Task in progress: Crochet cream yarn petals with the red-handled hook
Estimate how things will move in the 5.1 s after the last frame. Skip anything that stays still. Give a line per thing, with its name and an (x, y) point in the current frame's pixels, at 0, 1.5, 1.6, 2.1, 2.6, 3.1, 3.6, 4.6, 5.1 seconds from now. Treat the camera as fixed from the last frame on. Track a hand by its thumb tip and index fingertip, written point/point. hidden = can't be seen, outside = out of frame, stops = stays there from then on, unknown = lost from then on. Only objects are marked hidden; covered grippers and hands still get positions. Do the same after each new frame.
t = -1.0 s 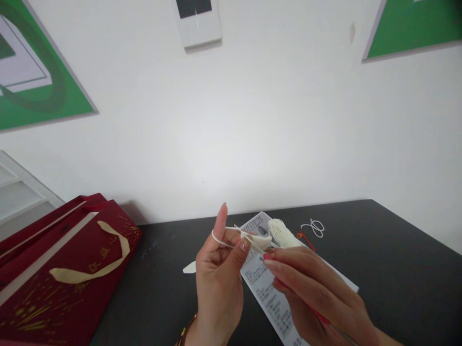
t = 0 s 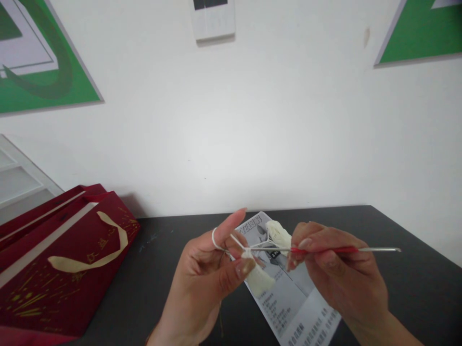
red-handled crochet hook: (323, 250) (332, 247) (308, 234) (292, 233) (290, 233) (287, 233) (316, 233) (346, 251) (350, 316)
cream crocheted petal in progress: (258, 278) (258, 314) (263, 291) (272, 267) (269, 257) (263, 263) (264, 275) (264, 273) (257, 266)
left hand: (254, 257)/(244, 212) (269, 298)/(274, 262) (267, 281)/(275, 251) (272, 258)/(273, 233) (272, 248)/(268, 223) (271, 258)/(261, 220) (273, 266)/(266, 230) (268, 268)/(271, 230) (261, 260)/(269, 225)
right hand: (320, 253)/(309, 247) (334, 248)/(323, 252) (306, 225)/(300, 237) (289, 222)/(280, 231) (285, 219)/(279, 231) (284, 219)/(277, 229) (312, 225)/(306, 235) (329, 249)/(317, 252) (314, 311)/(295, 294)

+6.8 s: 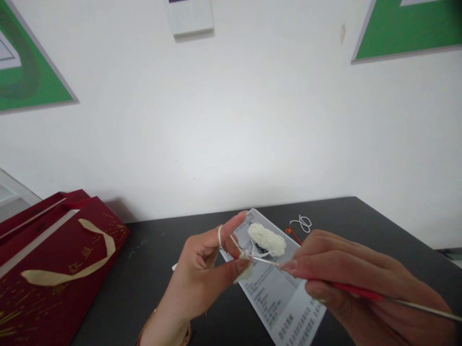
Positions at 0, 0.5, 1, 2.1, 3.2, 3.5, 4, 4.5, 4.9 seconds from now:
red-handled crochet hook: (339, 286) (322, 245) (269, 233) (289, 232) (271, 229) (282, 228) (289, 230) (288, 276) (283, 246)
cream crocheted petal in progress: (245, 267) (248, 303) (236, 249) (234, 244) (244, 243) (249, 247) (251, 249) (243, 248) (235, 271)
left hand: (249, 260)/(246, 216) (259, 296)/(261, 242) (239, 254)/(230, 226) (237, 248)/(229, 209) (239, 250)/(219, 222) (241, 247)/(221, 210) (242, 250)/(221, 209) (234, 240)/(212, 204) (228, 257)/(216, 209)
right hand: (300, 289)/(290, 285) (312, 238)/(302, 252) (267, 225)/(263, 229) (278, 225)/(269, 230) (269, 221)/(263, 223) (277, 215)/(270, 227) (282, 217)/(274, 225) (264, 276)/(260, 264) (285, 247)/(277, 243)

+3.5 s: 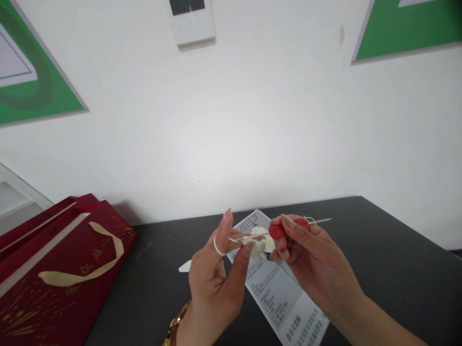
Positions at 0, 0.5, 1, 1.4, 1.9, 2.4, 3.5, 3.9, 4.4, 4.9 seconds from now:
red-handled crochet hook: (287, 228) (294, 230) (294, 275) (289, 245) (307, 253) (314, 259) (273, 236) (282, 235) (276, 234) (282, 228)
cream crocheted petal in progress: (255, 247) (257, 248) (249, 248) (243, 270) (227, 293) (219, 310) (242, 281) (256, 264) (254, 260) (248, 256)
left hand: (247, 248)/(228, 211) (248, 250)/(227, 211) (240, 240)/(218, 206) (236, 256)/(223, 210) (231, 272)/(226, 220) (227, 285)/(230, 226) (244, 275)/(255, 245) (256, 251)/(259, 233) (256, 250)/(250, 224) (251, 245)/(236, 210)
right hand: (282, 216)/(275, 227) (286, 217)/(279, 226) (270, 276)/(266, 262) (291, 246)/(282, 242) (307, 258)/(292, 253) (319, 268)/(299, 264) (274, 224)/(270, 233) (276, 225)/(267, 236) (273, 221)/(264, 230) (274, 219)/(266, 224)

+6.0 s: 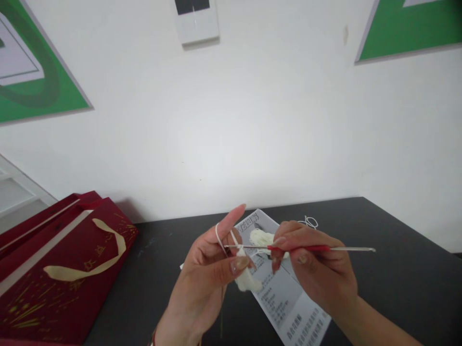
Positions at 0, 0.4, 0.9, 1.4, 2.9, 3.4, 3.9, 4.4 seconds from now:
red-handled crochet hook: (300, 248) (308, 247) (306, 247) (311, 250) (279, 238) (274, 239) (271, 247) (293, 233)
cream crocheted petal in progress: (246, 276) (240, 288) (231, 311) (235, 311) (258, 264) (257, 263) (257, 295) (255, 332)
left hand: (248, 258)/(241, 210) (239, 269)/(240, 212) (232, 291)/(250, 229) (238, 300)/(256, 233) (267, 271)/(267, 234) (263, 261)/(255, 217) (268, 285)/(265, 230) (276, 333)/(285, 259)
right hand: (295, 252)/(281, 246) (308, 247)/(292, 247) (310, 247)/(296, 252) (313, 249)/(297, 251) (275, 225)/(269, 242) (271, 225)/(260, 237) (271, 227)/(268, 244) (293, 228)/(292, 248)

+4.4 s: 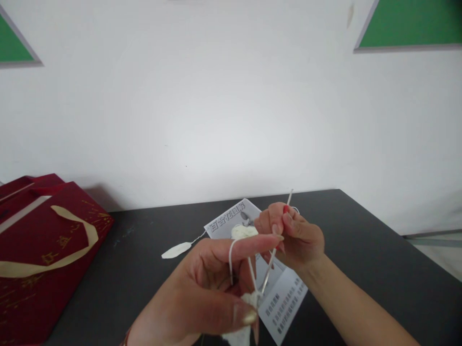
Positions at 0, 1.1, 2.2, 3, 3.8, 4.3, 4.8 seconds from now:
red-handled crochet hook: (283, 219) (301, 230) (321, 238) (338, 266) (302, 244) (271, 276) (282, 263)
cream crocheted petal in progress: (241, 325) (240, 322) (236, 318) (235, 304) (244, 270) (234, 249) (236, 254)
left hand: (264, 324)/(275, 246) (259, 314)/(258, 239) (263, 305)/(265, 235) (257, 289)/(260, 233) (242, 247)/(222, 197) (227, 240)/(191, 194) (234, 243)/(218, 197)
right hand: (284, 214)/(281, 235) (304, 218)/(296, 237) (333, 238)/(308, 250) (333, 294)/(303, 282) (301, 255)/(282, 246) (271, 317)/(260, 289) unknown

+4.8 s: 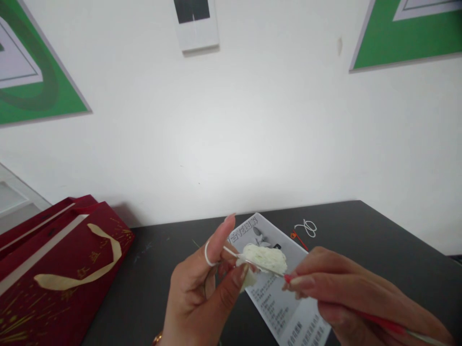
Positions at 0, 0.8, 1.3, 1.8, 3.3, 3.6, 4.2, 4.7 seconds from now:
red-handled crochet hook: (292, 284) (308, 264) (310, 259) (324, 266) (310, 245) (287, 235) (307, 253) (302, 258)
cream crocheted petal in progress: (248, 273) (249, 286) (234, 314) (226, 328) (246, 326) (250, 269) (254, 258) (246, 277)
left hand: (246, 263)/(230, 220) (245, 276)/(232, 223) (238, 284)/(237, 227) (241, 301)/(247, 237) (258, 306)/(263, 259) (254, 265)/(255, 232) (252, 249)/(242, 219) (243, 254)/(238, 213)

